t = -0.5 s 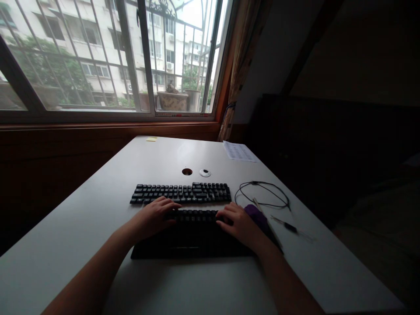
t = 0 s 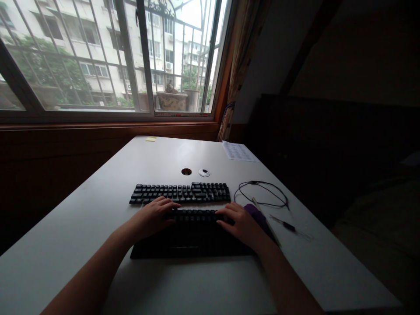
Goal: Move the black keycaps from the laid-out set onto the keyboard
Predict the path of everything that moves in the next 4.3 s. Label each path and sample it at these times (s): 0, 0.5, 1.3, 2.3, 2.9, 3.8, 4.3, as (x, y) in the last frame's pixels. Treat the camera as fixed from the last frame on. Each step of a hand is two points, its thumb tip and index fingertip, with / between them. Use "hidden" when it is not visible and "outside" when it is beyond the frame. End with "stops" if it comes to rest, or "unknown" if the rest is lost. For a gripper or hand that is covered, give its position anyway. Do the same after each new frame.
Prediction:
right hand: (220, 221)/(217, 216) (221, 239)/(216, 217) (221, 237)/(215, 218) (223, 236)/(215, 218) (223, 237)/(214, 223) (223, 234)/(215, 218) (227, 227)/(221, 216)

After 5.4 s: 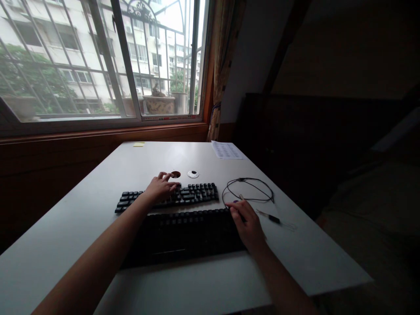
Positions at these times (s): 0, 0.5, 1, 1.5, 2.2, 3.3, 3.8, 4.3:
wide black keycap: (178, 186) (168, 184) (170, 181) (176, 213) (181, 219) (187, 224) stops
left hand: (176, 187)/(179, 184) (167, 183)/(166, 182) (170, 183)/(171, 182) (172, 217)/(178, 210) (176, 225)/(176, 218) (178, 231)/(186, 227) (179, 229)/(182, 221) (180, 230)/(182, 223)
right hand: (234, 209)/(226, 205) (235, 209)/(228, 205) (235, 209)/(228, 206) (227, 214)/(222, 210) (189, 225)/(187, 216) (191, 229)/(189, 222) (192, 229)/(189, 223) (193, 228)/(186, 223)

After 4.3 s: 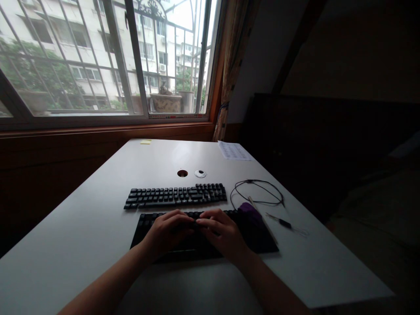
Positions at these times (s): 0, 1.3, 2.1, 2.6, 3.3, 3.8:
wide black keycap: (196, 224) (196, 226) (220, 217) (221, 216) hidden hidden
left hand: (191, 230)/(193, 223) (192, 232)/(193, 227) (183, 225)/(190, 215) stops
right hand: (204, 228)/(198, 223) (201, 233)/(198, 226) (225, 220)/(221, 217) (223, 220)/(219, 217) (221, 233)/(215, 221) (219, 236)/(216, 222)

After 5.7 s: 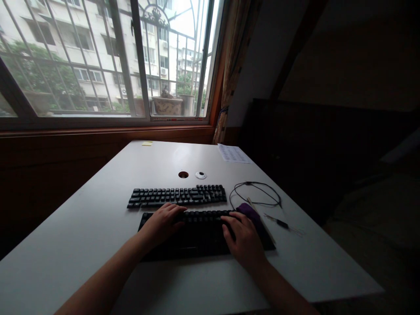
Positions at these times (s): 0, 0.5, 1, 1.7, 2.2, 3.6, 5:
right hand: (226, 227)/(221, 218) (229, 226)/(224, 219) (228, 227)/(222, 220) (228, 227)/(222, 221) (230, 225)/(225, 222) (227, 233)/(219, 222) (205, 189)/(201, 184)

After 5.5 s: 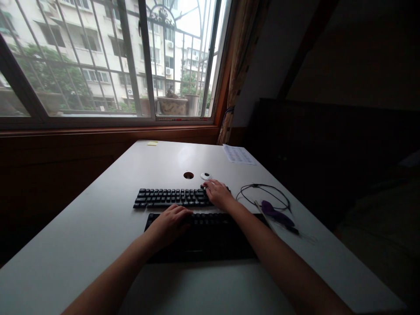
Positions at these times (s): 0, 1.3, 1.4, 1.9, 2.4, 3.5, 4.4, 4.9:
black keycap: (203, 186) (224, 202) (231, 212) (236, 219) (234, 219) hidden hidden hidden
right hand: (207, 189)/(203, 186) (227, 203)/(224, 199) (235, 212)/(232, 210) (240, 221)/(237, 219) (238, 222)/(235, 221) (241, 239)/(234, 227) (245, 238)/(239, 224) (245, 237)/(239, 224)

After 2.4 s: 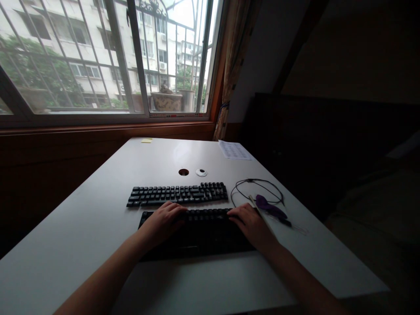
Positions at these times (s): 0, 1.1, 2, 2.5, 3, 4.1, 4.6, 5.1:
right hand: (232, 217)/(229, 216) (236, 233)/(228, 222) (239, 232)/(233, 219) (239, 232)/(233, 219) (241, 231)/(233, 219) (234, 214)/(227, 206) (207, 187)/(203, 183) (204, 183)/(200, 180)

